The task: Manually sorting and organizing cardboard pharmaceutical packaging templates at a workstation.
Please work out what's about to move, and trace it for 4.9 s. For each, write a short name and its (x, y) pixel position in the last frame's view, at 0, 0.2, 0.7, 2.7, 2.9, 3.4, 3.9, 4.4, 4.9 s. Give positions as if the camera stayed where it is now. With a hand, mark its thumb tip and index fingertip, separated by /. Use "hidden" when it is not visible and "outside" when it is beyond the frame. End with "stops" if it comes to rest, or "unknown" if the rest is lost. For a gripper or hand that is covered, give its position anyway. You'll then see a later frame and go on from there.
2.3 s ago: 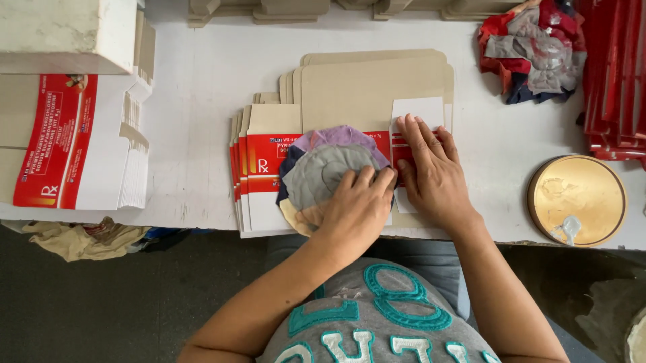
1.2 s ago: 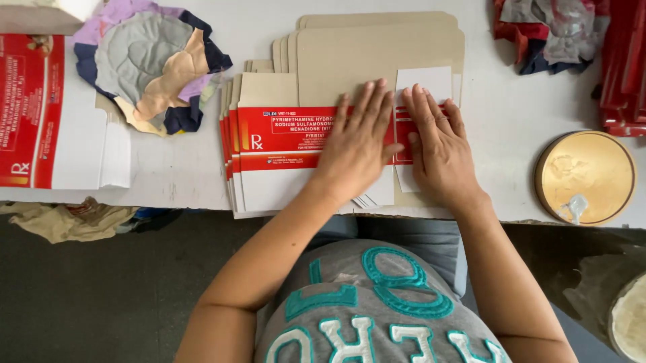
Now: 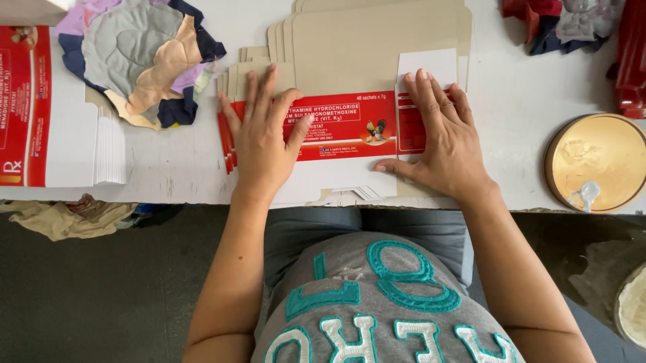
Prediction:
red-and-white carton template: hidden hidden hidden hidden (355, 20) (358, 106) (364, 111) (367, 117) (373, 123)
left hand: (313, 117)/(297, 98) (314, 121)/(298, 100) (311, 123)/(287, 94) (400, 161)/(393, 95) (391, 151)/(379, 101) (237, 78)/(239, 57) (295, 116)/(280, 86) (376, 103)/(370, 90) (390, 112)/(374, 96)

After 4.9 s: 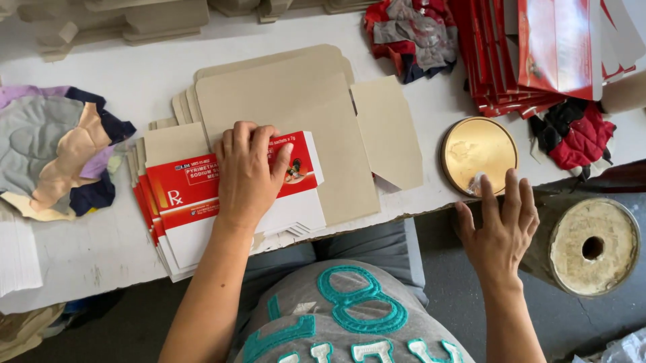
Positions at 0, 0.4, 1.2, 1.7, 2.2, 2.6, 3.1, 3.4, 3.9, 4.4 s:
red-and-white carton template: (278, 159) (280, 154) (269, 153) (269, 152) (269, 152) (252, 157) (255, 160) (250, 151) stops
left hand: (290, 146)/(273, 135) (294, 146)/(274, 134) (288, 146)/(269, 135) (286, 145)/(267, 133) (285, 145)/(265, 133) (272, 145)/(269, 139) (280, 151)/(267, 137) (290, 153)/(268, 133) (286, 146)/(267, 133) (283, 145)/(264, 134)
right hand: (458, 205)/(483, 179) (373, 186)/(389, 149) (306, 192)/(303, 150) (315, 225)/(314, 184) (350, 192)/(354, 159) (365, 167)/(380, 114) (312, 160)/(305, 122) (293, 206)/(305, 120) (290, 202)/(302, 119) (288, 199)/(302, 118)

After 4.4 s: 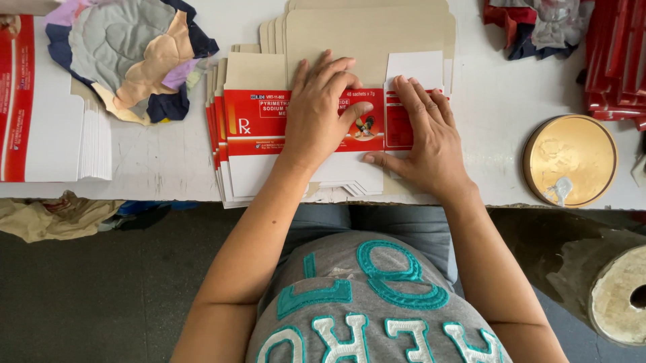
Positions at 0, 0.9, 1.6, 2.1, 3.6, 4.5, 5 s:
round multicolored patchwork cloth: (128, 55) (321, 116) (321, 180) (123, 55) stops
stack of folded red-and-white cartons: (216, 134) (216, 134) (216, 134) (233, 113) (392, 146) (386, 118) (370, 116)
red-and-white carton template: (336, 104) (341, 110) (341, 110) (350, 107) hidden (384, 120) (369, 116)
left hand: (371, 106)/(354, 90) (362, 113)/(371, 95) (360, 188)/(364, 182) (257, 131)/(213, 84) (265, 156)/(256, 132) (267, 138)/(259, 127) (281, 124)/(245, 76)
right hand: (363, 162)/(403, 80) (402, 128)/(411, 80) (410, 128)/(414, 82) (424, 124)/(491, 67) (475, 138)/(562, 41) (457, 138)/(485, 113) (429, 129)/(510, 73)

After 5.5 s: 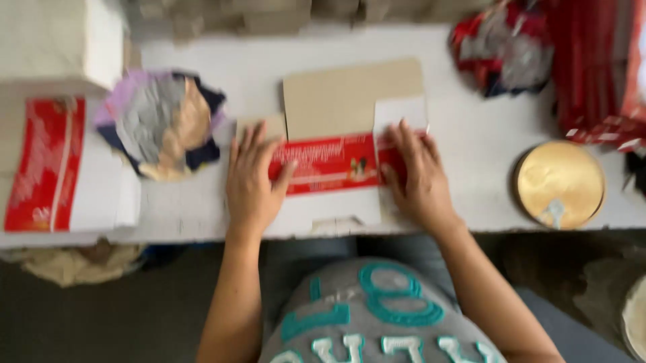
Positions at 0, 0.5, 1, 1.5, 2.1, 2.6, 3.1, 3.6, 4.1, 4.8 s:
red-and-white carton template: hidden hidden hidden outside (343, 156) (335, 150) (336, 152) (347, 161) (346, 158) (340, 155)
left hand: (294, 162)/(281, 141) (302, 162)/(278, 136) (307, 168)/(280, 129) (304, 163)/(278, 124) (286, 123)/(280, 99) (265, 153)/(254, 127) (288, 169)/(276, 140) (357, 150)/(354, 133) (362, 150)/(352, 137) (362, 152)/(352, 139)
right hand: (388, 169)/(399, 128) (357, 196)/(395, 118) (364, 186)/(395, 116) outside (375, 191)/(379, 137) (359, 185)/(370, 130) (356, 206)/(375, 132) (422, 206)/(451, 166) (521, 230)/(552, 210) (370, 182)/(374, 143)

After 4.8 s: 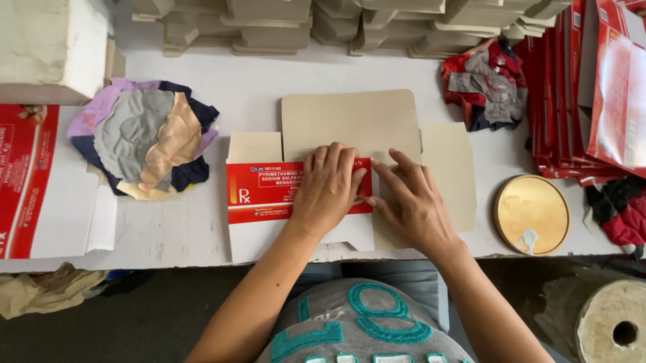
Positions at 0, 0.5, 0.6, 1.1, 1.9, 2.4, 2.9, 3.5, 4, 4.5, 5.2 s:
red-and-white carton template: (343, 173) (343, 174) (343, 175) (343, 174) (327, 177) (326, 173) (328, 172) (325, 169) (323, 179) stops
left hand: (363, 171)/(354, 158) (363, 170)/(353, 158) (362, 170)/(353, 158) (359, 168)/(350, 159) (350, 170)/(351, 162) (355, 170)/(353, 159) (358, 168)/(354, 154) (379, 225)/(361, 210) (376, 218)/(366, 153) (380, 220)/(365, 153) (382, 218)/(367, 151)
right hand: (370, 201)/(377, 163) (368, 219)/(374, 180) (370, 235)/(375, 196) (374, 252)/(379, 215) (382, 189)/(389, 153) (355, 219)/(384, 150) (357, 215)/(381, 146) (384, 181)/(383, 144) (379, 187)/(387, 134) (371, 169)/(388, 102) (375, 196)/(395, 118)

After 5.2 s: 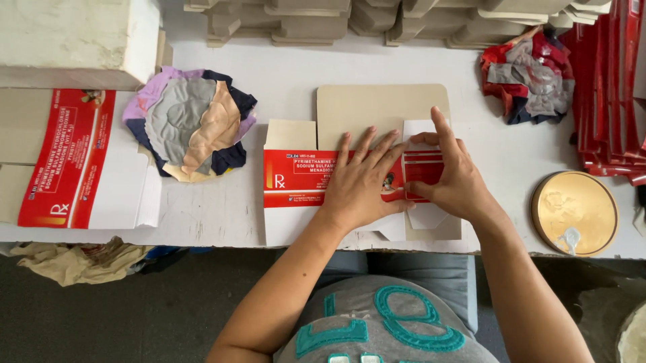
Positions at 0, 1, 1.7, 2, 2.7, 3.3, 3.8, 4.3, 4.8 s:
round multicolored patchwork cloth: (189, 123) (189, 123) (357, 173) (353, 193) (377, 191) (381, 153) (385, 202) (202, 125) (188, 138)
left hand: (415, 211)/(403, 141) (397, 188)/(378, 129) (386, 168)/(402, 140) (397, 185)/(396, 170) (383, 194)/(391, 163) (393, 148)/(390, 129) (395, 203)/(392, 184) (234, 130)/(216, 105) (409, 197)/(403, 145)
right hand: (409, 188)/(435, 108) (422, 163)/(428, 127) (424, 161)/(431, 126) (425, 163)/(430, 128) (425, 161)/(434, 125) (422, 163)/(433, 124) (425, 164)/(433, 125) (384, 203)/(433, 127) (416, 174)/(428, 133)

